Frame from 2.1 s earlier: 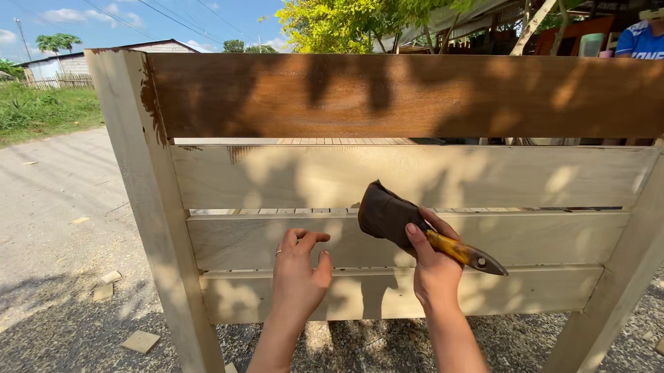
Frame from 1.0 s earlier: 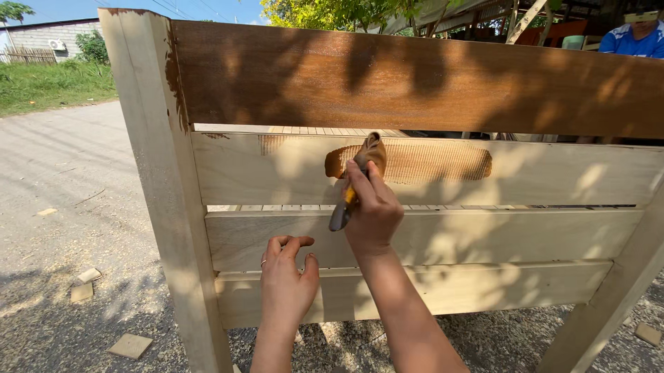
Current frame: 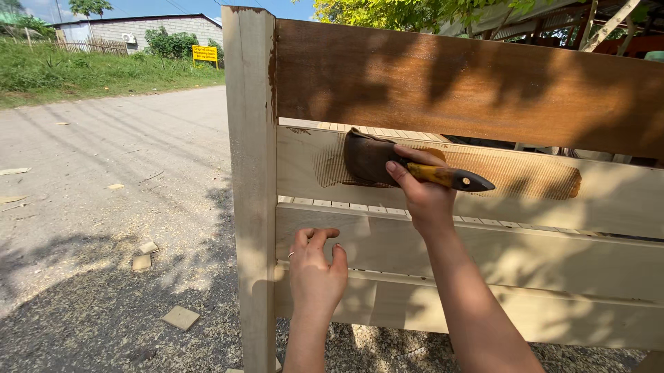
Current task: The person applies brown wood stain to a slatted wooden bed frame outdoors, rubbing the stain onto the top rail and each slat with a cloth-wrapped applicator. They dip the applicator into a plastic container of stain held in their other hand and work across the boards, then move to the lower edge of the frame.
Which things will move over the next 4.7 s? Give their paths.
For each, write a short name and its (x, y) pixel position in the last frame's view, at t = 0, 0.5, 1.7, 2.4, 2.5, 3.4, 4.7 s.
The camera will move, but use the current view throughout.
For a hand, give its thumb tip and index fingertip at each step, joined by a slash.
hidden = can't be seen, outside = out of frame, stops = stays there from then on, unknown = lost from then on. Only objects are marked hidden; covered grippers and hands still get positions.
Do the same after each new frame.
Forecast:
cloth-wrapped brush with yellow handle: (407, 168) (371, 159) (478, 214) outside outside outside (443, 251)
clear plastic stain container: hidden hidden hidden outside outside outside (387, 290)
left hand: (336, 247)/(335, 234) (316, 245)/(315, 232) (364, 260)/(361, 247) outside outside outside (334, 277)/(345, 292)
right hand: (387, 161)/(393, 145) (353, 153)/(362, 138) (465, 207)/(475, 195) (601, 368)/(595, 351) outside outside (438, 242)/(437, 232)

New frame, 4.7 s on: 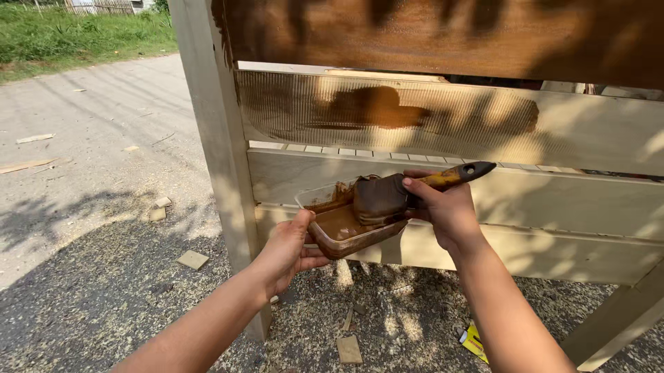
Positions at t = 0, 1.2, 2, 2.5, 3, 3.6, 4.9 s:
cloth-wrapped brush with yellow handle: (413, 189) (326, 98) (401, 95) (314, 83) (298, 77) (325, 101) (321, 128)
clear plastic stain container: (351, 220) (319, 196) (305, 192) (300, 187) (303, 190) (299, 193) (295, 197)
left hand: (310, 214)/(323, 228) (275, 186)/(291, 196) (259, 187)/(278, 196) (255, 180)/(276, 188) (259, 181)/(280, 192) (258, 182)/(279, 195) (252, 186)/(274, 202)
right hand: (408, 180)/(409, 172) (311, 82)/(314, 63) (388, 80)/(397, 60) (298, 69)/(303, 51) (290, 75)/(291, 59) (301, 99)/(298, 87) (325, 145)/(309, 128)

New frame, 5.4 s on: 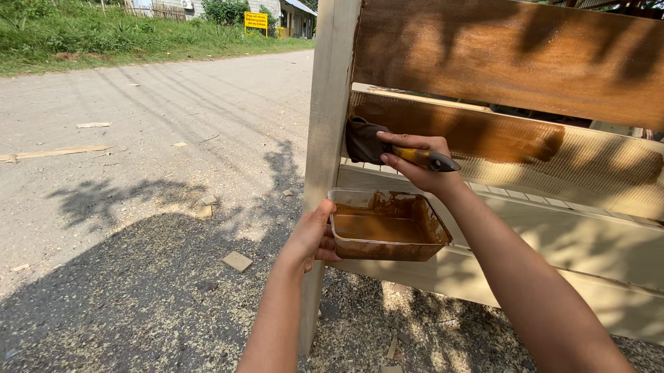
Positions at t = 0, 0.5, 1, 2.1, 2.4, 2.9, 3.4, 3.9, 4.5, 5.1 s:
cloth-wrapped brush with yellow handle: (389, 148) (395, 165) (427, 160) (549, 242) (505, 186) (574, 189) (446, 163) (549, 191) outside (536, 150)
clear plastic stain container: (386, 225) (386, 228) (387, 230) (473, 253) (461, 239) (443, 233) (435, 234) (431, 236) (449, 244) (447, 254)
left hand: (332, 204)/(344, 218) (328, 206)/(342, 222) (333, 210)/(346, 223) (415, 218)/(429, 232) (400, 210)/(414, 224) (386, 213)/(400, 223) (379, 208)/(389, 221) (377, 213)/(388, 224) (395, 217)/(405, 228) (395, 225)/(406, 237)
right hand: (387, 158)/(384, 136) (387, 174)/(383, 153) (419, 170)/(419, 148) (536, 251)/(522, 226) (495, 200)/(489, 178) (568, 198)/(566, 179) (438, 173)/(432, 158) (547, 202)/(548, 185) outside (525, 142)/(532, 123)

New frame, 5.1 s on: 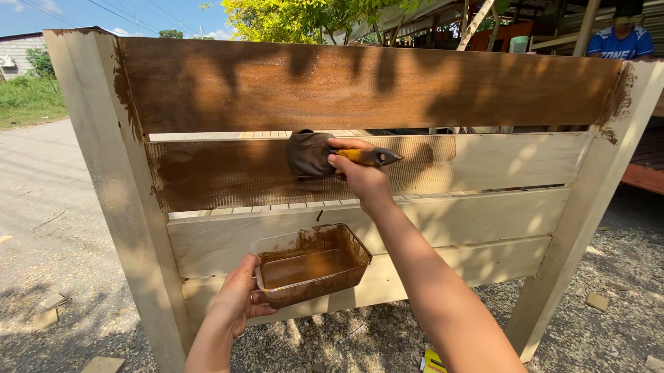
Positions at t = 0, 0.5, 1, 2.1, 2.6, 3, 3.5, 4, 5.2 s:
cloth-wrapped brush with yellow handle: (334, 155) (427, 185) (350, 213) (215, 147) (212, 160) (216, 196) (216, 181) (223, 155) (266, 137)
clear plastic stain container: (310, 264) (332, 256) (328, 248) (224, 240) (221, 249) (219, 257) (219, 258) (229, 251) (237, 253)
left hand: (252, 254)/(271, 262) (275, 245)/(293, 252) (274, 238)/(294, 248) (151, 239)/(187, 250) (149, 252)/(179, 262) (144, 255)/(178, 263) (142, 255)/(174, 265) (154, 250)/(183, 254) (164, 245)/(196, 252)
right hand: (324, 151)/(324, 135) (417, 184)/(419, 173) (340, 209)/(343, 202) (207, 155)/(206, 138) (209, 170)/(207, 156) (214, 203)/(208, 189) (204, 183)/(202, 171) (218, 160)/(215, 146) (262, 154)/(255, 143)

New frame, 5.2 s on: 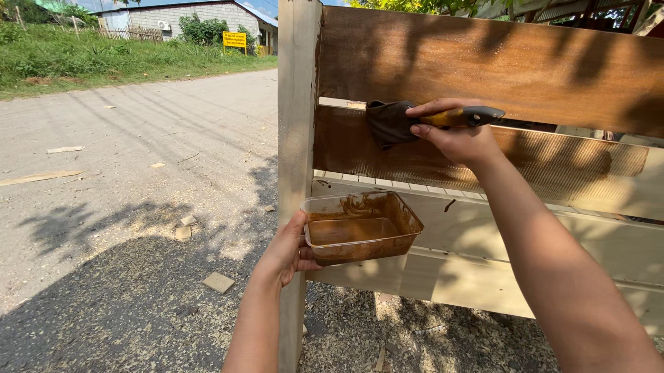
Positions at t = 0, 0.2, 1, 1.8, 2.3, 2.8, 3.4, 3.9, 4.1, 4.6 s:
cloth-wrapped brush with yellow handle: (420, 120) (392, 155) (375, 94) (447, 123) (430, 161) (393, 169) (426, 171) (422, 184) (493, 200) (488, 233)
clear plastic stain container: (359, 227) (364, 229) (357, 222) (367, 227) (365, 228) (364, 230) (368, 231) (358, 236) (365, 230) (410, 244)
left hand: (303, 204)/(321, 216) (306, 206)/(323, 220) (298, 203)/(318, 214) (308, 204)/(328, 218) (308, 209)/(325, 222) (306, 210)/(325, 223) (305, 213)/(325, 222) (308, 220)/(314, 227) (314, 213)/(323, 221) (365, 224)/(374, 231)
right hand: (411, 136)/(407, 124) (388, 160)/(380, 148) (368, 103)/(365, 88) (443, 115)/(446, 102) (424, 167)/(419, 152) (388, 177)/(380, 166) (421, 180)/(417, 165) (418, 192)/(422, 178) (486, 206)/(495, 194) (476, 240)/(479, 221)

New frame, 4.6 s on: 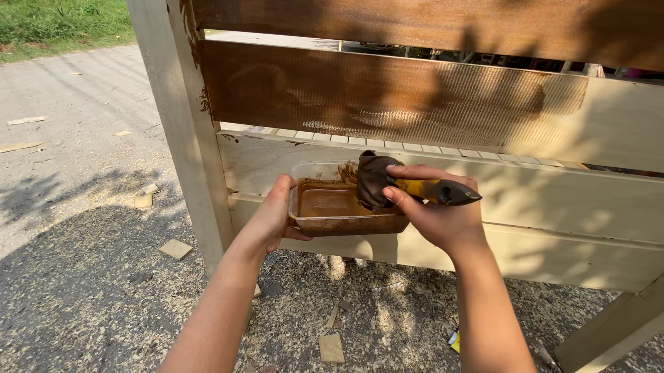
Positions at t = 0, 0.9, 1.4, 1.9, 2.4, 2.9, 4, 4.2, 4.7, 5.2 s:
cloth-wrapped brush with yellow handle: (403, 184) (421, 137) (441, 152) (393, 127) (392, 123) (376, 163) (373, 136) (414, 150) (369, 163) (337, 159)
clear plastic stain container: (342, 201) (348, 204) (342, 213) (331, 212) (330, 211) (330, 216) (306, 207) stops
left hand: (290, 181)/(307, 189) (287, 180)/(304, 188) (285, 187)/(299, 196) (272, 188)/(289, 197) (269, 182)/(290, 196) (271, 184)/(291, 199) (246, 180)/(261, 189) (243, 180)/(257, 187) (241, 181)/(259, 191) (241, 183)/(261, 191)
right hand: (389, 192)/(395, 171) (415, 151)/(423, 132) (433, 168)/(436, 150) (390, 140)/(395, 121) (389, 139)/(394, 125) (389, 178)/(375, 169) (371, 151)/(373, 134) (402, 158)/(406, 140) (366, 168)/(358, 159) (344, 166)/(322, 171)

